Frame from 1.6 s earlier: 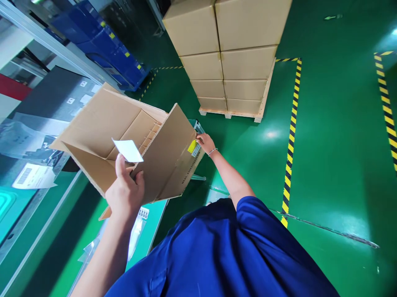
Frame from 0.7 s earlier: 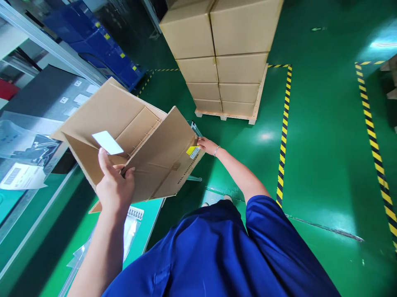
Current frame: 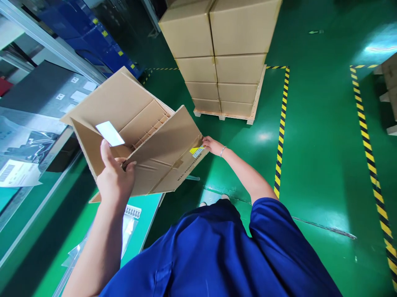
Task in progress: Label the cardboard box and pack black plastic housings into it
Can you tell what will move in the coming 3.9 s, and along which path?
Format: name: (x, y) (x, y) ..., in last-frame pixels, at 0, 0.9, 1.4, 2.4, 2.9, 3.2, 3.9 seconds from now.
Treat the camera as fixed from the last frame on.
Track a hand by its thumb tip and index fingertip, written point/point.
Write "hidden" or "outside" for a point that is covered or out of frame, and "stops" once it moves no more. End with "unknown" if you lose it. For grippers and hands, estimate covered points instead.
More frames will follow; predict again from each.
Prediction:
white label: (110, 134) (111, 134) (113, 134) (114, 145) (183, 149) (190, 160) (208, 146)
yellow sticker with white back: (195, 150) (198, 151) (199, 150) (218, 165) (195, 182) (186, 197) (108, 177)
left hand: (135, 165)/(100, 142) (135, 166)/(100, 142) (137, 166)/(103, 142) (160, 167)/(132, 146) (191, 178)/(180, 154) (188, 179)/(185, 163) (114, 173)/(99, 149)
right hand: (204, 147)/(202, 150) (206, 147)/(203, 149) (207, 147)/(204, 148) (214, 162)/(213, 162) (188, 180)/(191, 177) (203, 162)/(202, 158) (209, 145)/(211, 150)

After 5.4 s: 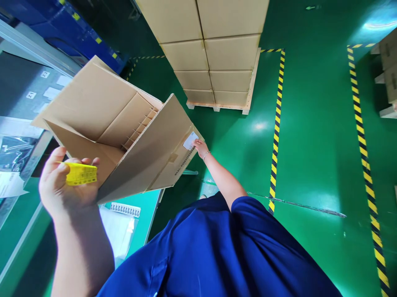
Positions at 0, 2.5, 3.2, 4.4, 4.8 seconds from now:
open cardboard box: (121, 134) (122, 137) (100, 143) hidden hidden
white label: (191, 141) (190, 137) hidden outside hidden
yellow sticker with white back: (81, 174) (91, 172) (87, 169) outside hidden
left hand: (76, 167)/(64, 157) (87, 165)/(74, 148) (78, 160)/(68, 145) outside unknown
right hand: (190, 141)/(194, 142) (189, 133)/(185, 141) unknown

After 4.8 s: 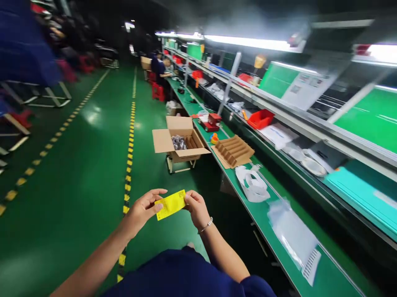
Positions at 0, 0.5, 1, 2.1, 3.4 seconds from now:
yellow sticker with white back: (171, 205) (100, 162) (63, 135) (115, 78) (145, 75)
left hand: (164, 201)/(167, 190) (90, 164)/(95, 164) (55, 131)/(54, 138) (112, 78)/(111, 81) (144, 74)/(143, 77)
right hand: (183, 195)/(185, 199) (111, 158)/(114, 161) (70, 140)/(67, 139) (115, 76)/(118, 81) (147, 75)/(147, 76)

